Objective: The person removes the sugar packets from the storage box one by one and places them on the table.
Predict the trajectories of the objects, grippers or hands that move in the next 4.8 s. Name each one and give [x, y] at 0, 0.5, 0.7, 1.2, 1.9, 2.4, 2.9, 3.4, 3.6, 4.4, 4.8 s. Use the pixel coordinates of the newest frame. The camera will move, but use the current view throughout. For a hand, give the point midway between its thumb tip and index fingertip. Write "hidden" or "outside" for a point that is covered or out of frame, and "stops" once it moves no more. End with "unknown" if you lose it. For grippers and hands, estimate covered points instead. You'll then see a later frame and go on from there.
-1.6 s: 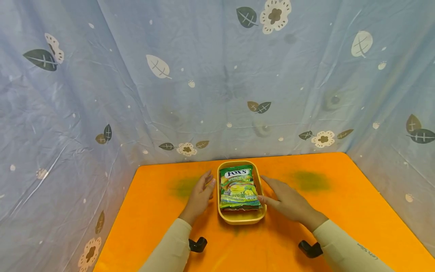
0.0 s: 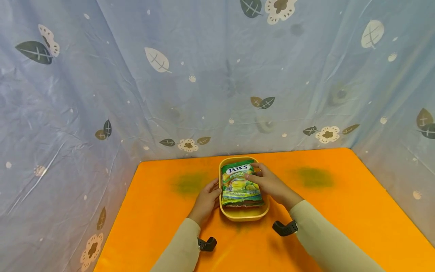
green Fox's candy packet: [241, 183] [241, 182] [242, 183] [242, 182] [244, 177] [252, 173] [265, 173] [281, 171] [287, 172] [288, 186] [288, 188]
right hand: [249, 169] [246, 174] [246, 176] [248, 173] [251, 169] [261, 165] [276, 164] [293, 163] [299, 163] [299, 178] [299, 181]

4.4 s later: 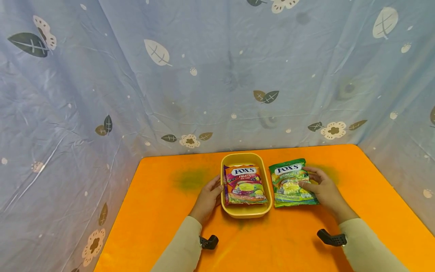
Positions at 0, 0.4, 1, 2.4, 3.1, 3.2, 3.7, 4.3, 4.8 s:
right hand: [303, 175] [303, 179] [316, 178] [322, 166] [293, 166] [289, 166] [270, 169] [255, 173] [249, 175]

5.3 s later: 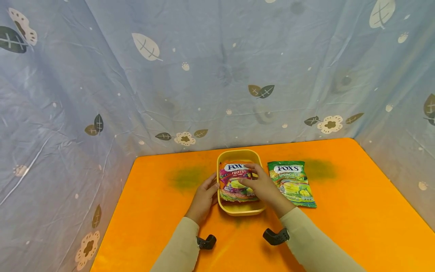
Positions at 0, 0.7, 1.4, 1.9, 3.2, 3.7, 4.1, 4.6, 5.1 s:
pink and orange Fox's Fruits candy packet: [238, 182] [239, 180] [238, 184] [239, 184] [239, 183] [239, 182] [236, 181] [237, 180] [245, 175]
right hand: [243, 172] [247, 170] [244, 173] [244, 174] [244, 175] [245, 174] [248, 172] [248, 172] [257, 168]

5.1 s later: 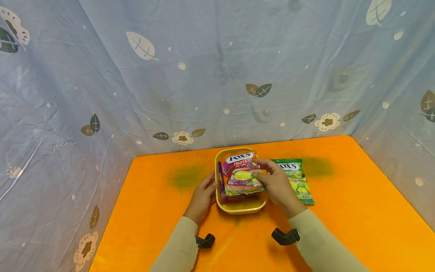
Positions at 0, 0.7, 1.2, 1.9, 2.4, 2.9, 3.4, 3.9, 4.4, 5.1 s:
pink and orange Fox's Fruits candy packet: [243, 174] [259, 169] [274, 169] [301, 172] [319, 176] [329, 179] [327, 181] stops
right hand: [255, 167] [272, 162] [286, 161] [317, 166] [336, 171] [345, 174] [341, 178] [343, 178] [359, 179] [361, 176]

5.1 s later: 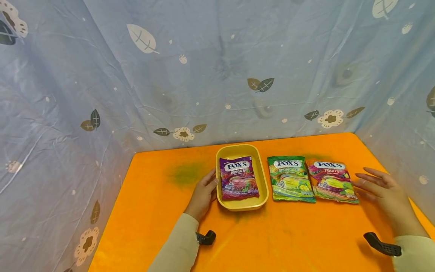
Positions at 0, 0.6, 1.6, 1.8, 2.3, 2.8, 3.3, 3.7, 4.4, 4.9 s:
right hand: [365, 174] [338, 166] [276, 161] [265, 163] [250, 168] [243, 170] stops

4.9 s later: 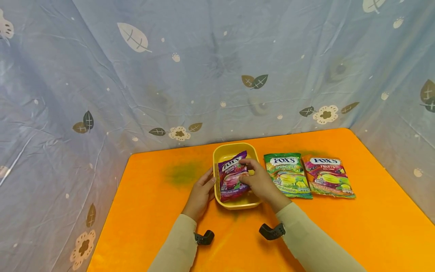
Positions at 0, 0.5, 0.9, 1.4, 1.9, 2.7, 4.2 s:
purple Fox's Berries candy packet: [234, 175] [234, 174] [234, 171] [235, 170] [236, 168] [269, 165] [300, 213]
right hand: [240, 169] [242, 167] [245, 165] [247, 164] [249, 163] [284, 159] [317, 209]

